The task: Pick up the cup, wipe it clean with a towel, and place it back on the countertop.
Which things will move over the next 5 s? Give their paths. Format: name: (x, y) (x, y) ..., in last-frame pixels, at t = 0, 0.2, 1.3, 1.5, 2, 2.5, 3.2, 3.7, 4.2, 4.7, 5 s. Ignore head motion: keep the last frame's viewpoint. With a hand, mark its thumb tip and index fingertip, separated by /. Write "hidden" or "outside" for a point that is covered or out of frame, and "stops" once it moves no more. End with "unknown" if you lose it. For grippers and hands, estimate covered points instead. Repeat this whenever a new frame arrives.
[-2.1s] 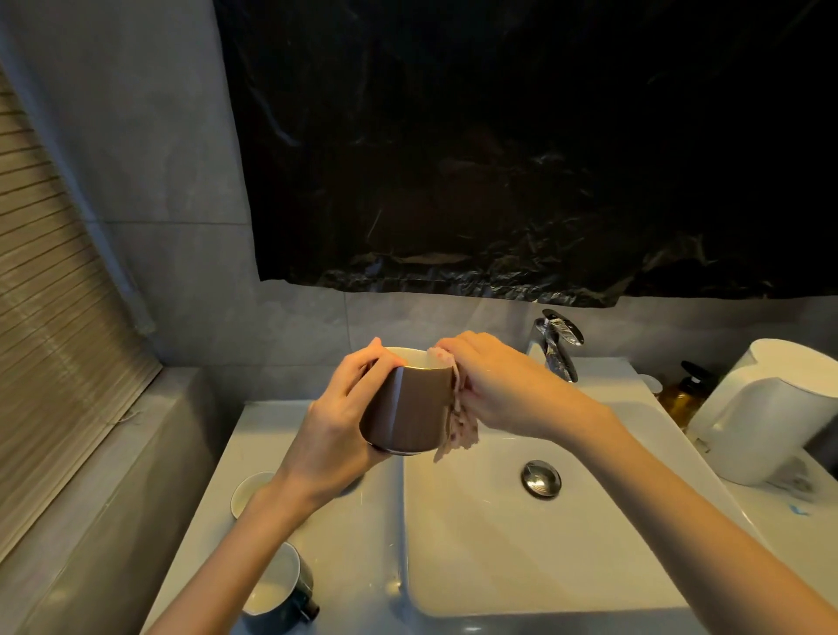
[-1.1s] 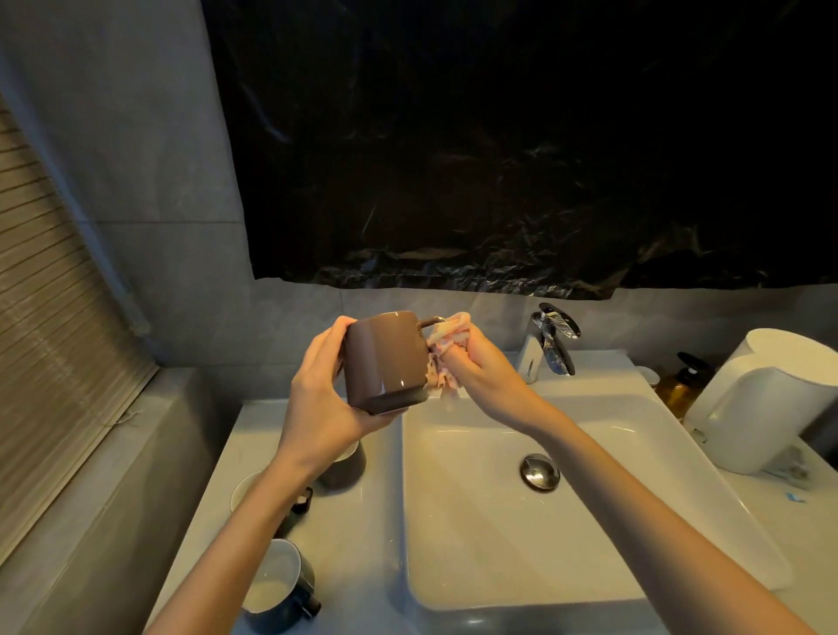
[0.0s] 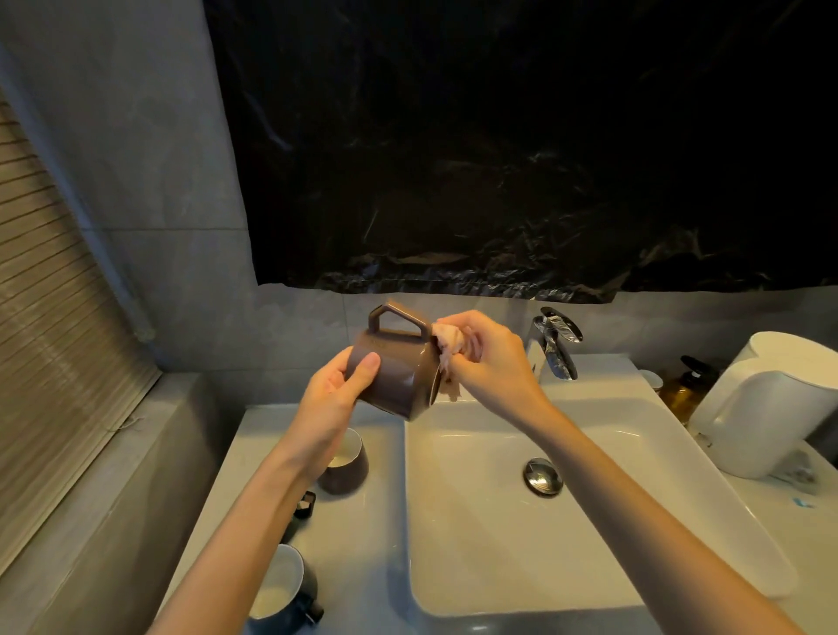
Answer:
brown mug: (395, 371) (381, 369) (389, 363) (387, 358) (389, 372) (411, 384) (387, 372) (388, 360) (391, 355) (414, 393) (435, 375)
pink patterned cloth: (448, 354) (421, 365) (438, 383) (439, 374) (463, 366) (470, 380) (447, 431) (409, 362) (418, 410) (429, 380) (468, 416)
left hand: (380, 358)/(393, 347) (369, 353)/(385, 344) (376, 358)/(393, 350) (374, 356)/(389, 349) (383, 373)/(393, 357) (372, 368)/(374, 369) (372, 385)/(376, 397) (372, 389)/(378, 411) (373, 388)/(375, 406) (386, 400)/(375, 423) (407, 389)/(406, 414)
right hand: (439, 343)/(437, 327) (426, 378)/(424, 361) (440, 365)/(434, 354) (443, 351)/(434, 340) (417, 359)/(411, 326) (428, 358)/(426, 356) (408, 435)/(418, 403) (425, 367)/(409, 364) (405, 388)/(391, 380) (425, 370)/(424, 381) (456, 402)/(445, 382)

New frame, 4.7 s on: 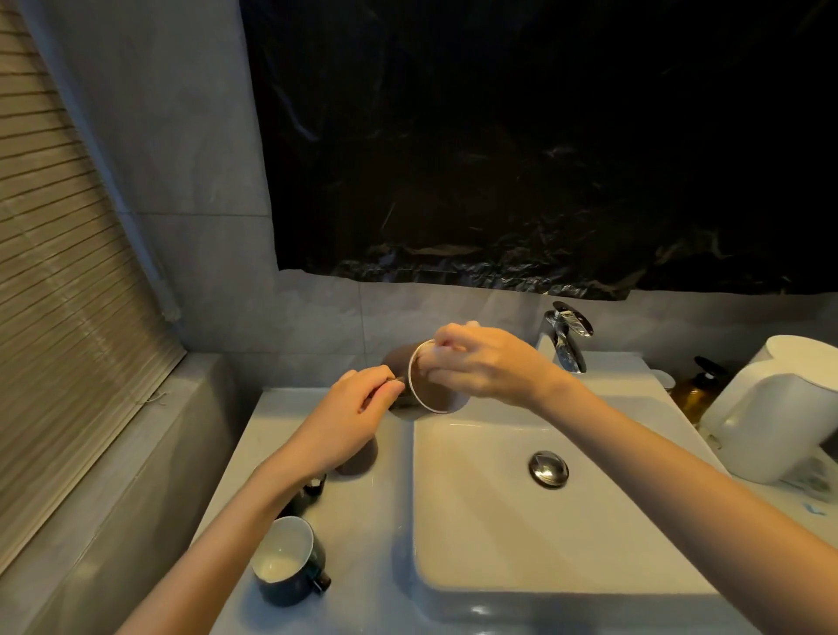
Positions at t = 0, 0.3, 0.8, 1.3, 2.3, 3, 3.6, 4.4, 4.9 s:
brown mug: (424, 376) (444, 359) (569, 386) (776, 467) (593, 433) (260, 411) (278, 410) (280, 422) (282, 423)
pink patterned cloth: (439, 364) (473, 399) (671, 436) outside hidden hidden hidden hidden hidden
dark teal mug: (300, 499) (300, 499) (300, 499) (300, 499) (300, 499) (300, 499) (300, 499) (300, 499) (283, 486)
left hand: (398, 381)/(386, 402) (417, 372)/(416, 395) (530, 380)/(528, 410) (736, 443)/(746, 481) (562, 421)/(558, 438) (193, 420)/(201, 399) (227, 436)/(242, 408) (235, 445)/(242, 416) (270, 513)/(263, 465)
right hand: (436, 354)/(434, 364) (464, 386)/(454, 366) (708, 423)/(706, 407) outside (603, 473)/(594, 388) (232, 439)/(256, 375) (263, 426)/(280, 378) (274, 428)/(282, 389) (305, 476)/(305, 470)

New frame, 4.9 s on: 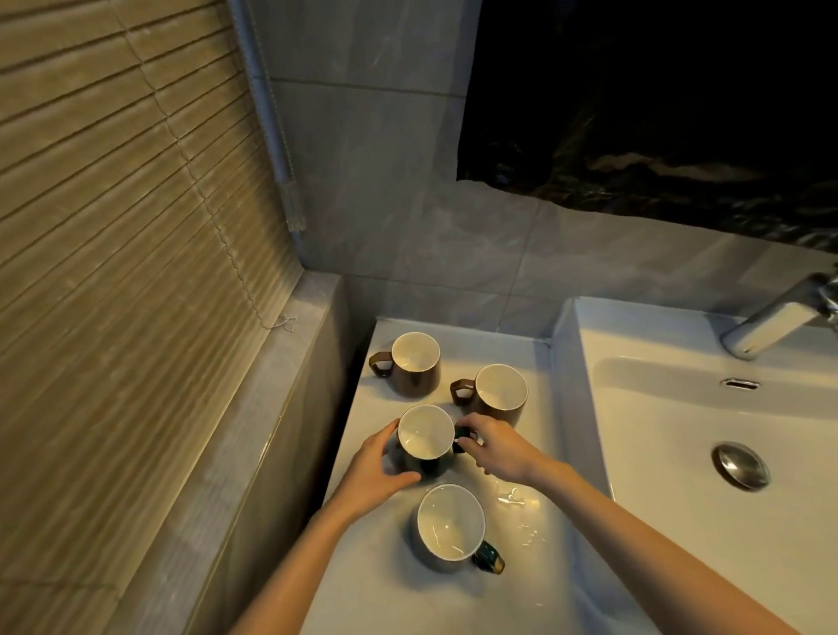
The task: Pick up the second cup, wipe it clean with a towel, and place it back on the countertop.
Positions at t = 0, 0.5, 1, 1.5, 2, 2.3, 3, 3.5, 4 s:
dark teal mug: (427, 440) (436, 429) (692, 384) outside outside outside outside outside outside
left hand: (422, 473)/(407, 416) (430, 462)/(424, 399) (670, 364)/(668, 349) outside outside outside outside outside outside
right hand: (458, 437)/(452, 427) (467, 430)/(465, 435) (744, 429)/(732, 413) outside outside outside outside outside outside

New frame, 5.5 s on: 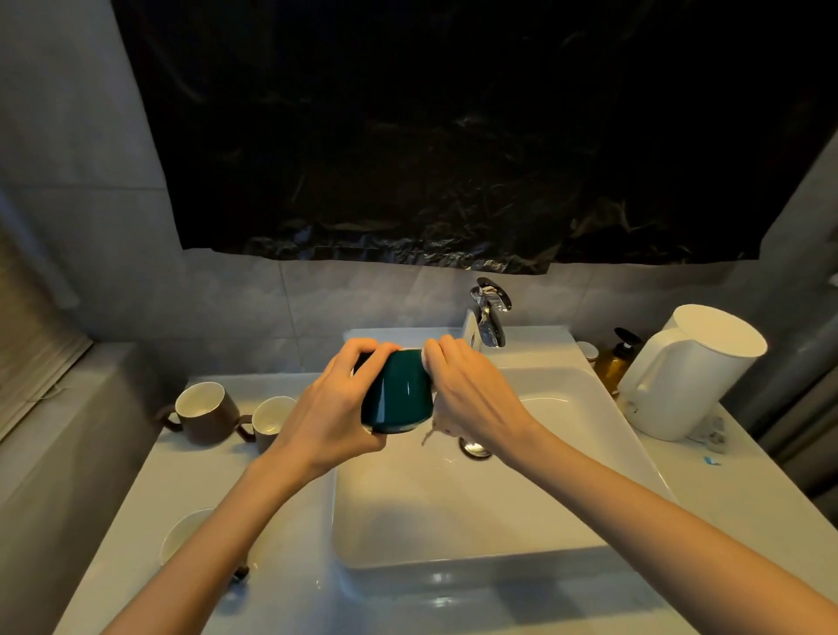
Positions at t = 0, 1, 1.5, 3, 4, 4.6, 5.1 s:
pink patterned cloth: (432, 432) (463, 405) (456, 390) (426, 333) (470, 379) (474, 338) (404, 324)
dark teal mug: (398, 390) (404, 366) (414, 353) (402, 348) (399, 327) (385, 327) (372, 329)
left hand: (388, 435)/(396, 346) (398, 413)/(398, 327) (412, 402)/(402, 314) (407, 388)/(396, 306) (410, 370)/(371, 280) (395, 375)/(373, 300) (387, 375)/(364, 300)
right hand: (431, 418)/(434, 376) (435, 341)/(440, 350) (442, 318)/(441, 331) (430, 325)/(405, 295) (446, 297)/(444, 325) (459, 285)/(460, 268) (412, 330)/(390, 314)

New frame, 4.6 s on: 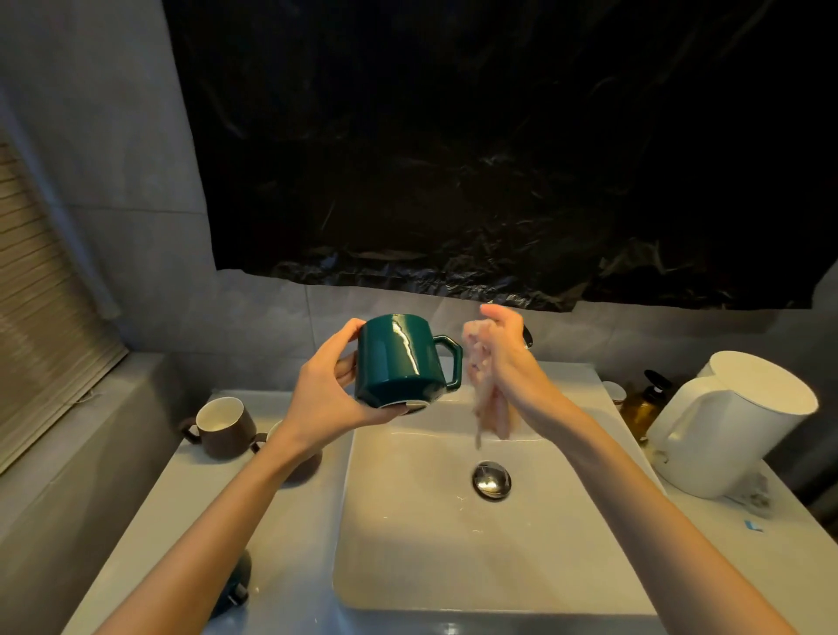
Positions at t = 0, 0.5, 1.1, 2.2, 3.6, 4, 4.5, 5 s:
pink patterned cloth: (486, 382) (413, 365) (423, 415) (456, 397) (479, 357) (445, 372) (441, 401) (421, 406)
dark teal mug: (398, 361) (386, 361) (392, 362) (415, 376) (423, 367) (402, 352) (404, 358) (404, 363)
left hand: (405, 411)/(387, 333) (398, 410)/(380, 332) (412, 411)/(387, 335) (429, 425)/(412, 341) (425, 420)/(406, 327) (416, 402)/(397, 316) (419, 408)/(401, 322) (420, 409)/(399, 331)
right hand: (476, 322)/(479, 304) (425, 367)/(404, 349) (410, 394)/(394, 386) (458, 343)/(438, 340) (473, 311)/(463, 280) (447, 365)/(426, 350) (439, 382)/(413, 368) (431, 399)/(402, 396)

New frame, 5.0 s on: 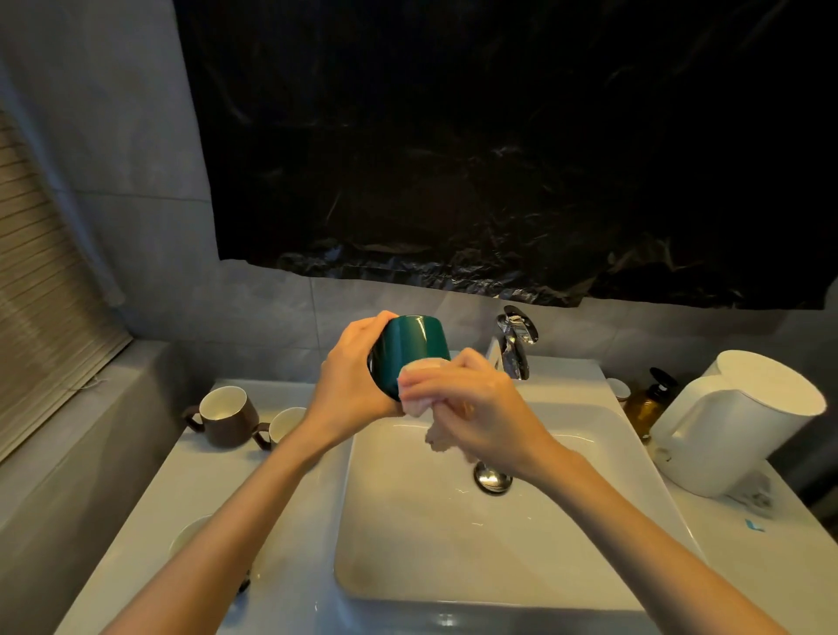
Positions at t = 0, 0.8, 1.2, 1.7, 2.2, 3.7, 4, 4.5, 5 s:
pink patterned cloth: (426, 399) (492, 443) (480, 353) (489, 388) (458, 374) (469, 359) (486, 352) (493, 359) (475, 371)
dark teal mug: (409, 356) (427, 367) (436, 357) (427, 351) (418, 359) (435, 365) (437, 347) (425, 354) (418, 352)
left hand: (424, 402)/(404, 323) (429, 413)/(424, 325) (442, 404)/(407, 301) (429, 396)/(417, 309) (424, 403)/(415, 318) (436, 406)/(436, 305) (430, 403)/(404, 298) (431, 402)/(417, 313) (429, 399)/(419, 320)
right hand: (436, 392)/(406, 389) (435, 433)/(441, 325) (434, 408)/(448, 316) (453, 344)/(465, 293) (450, 360)/(432, 343) (429, 408)/(443, 328) (429, 396)/(450, 302) (472, 303)/(471, 276) (465, 345)/(462, 314)

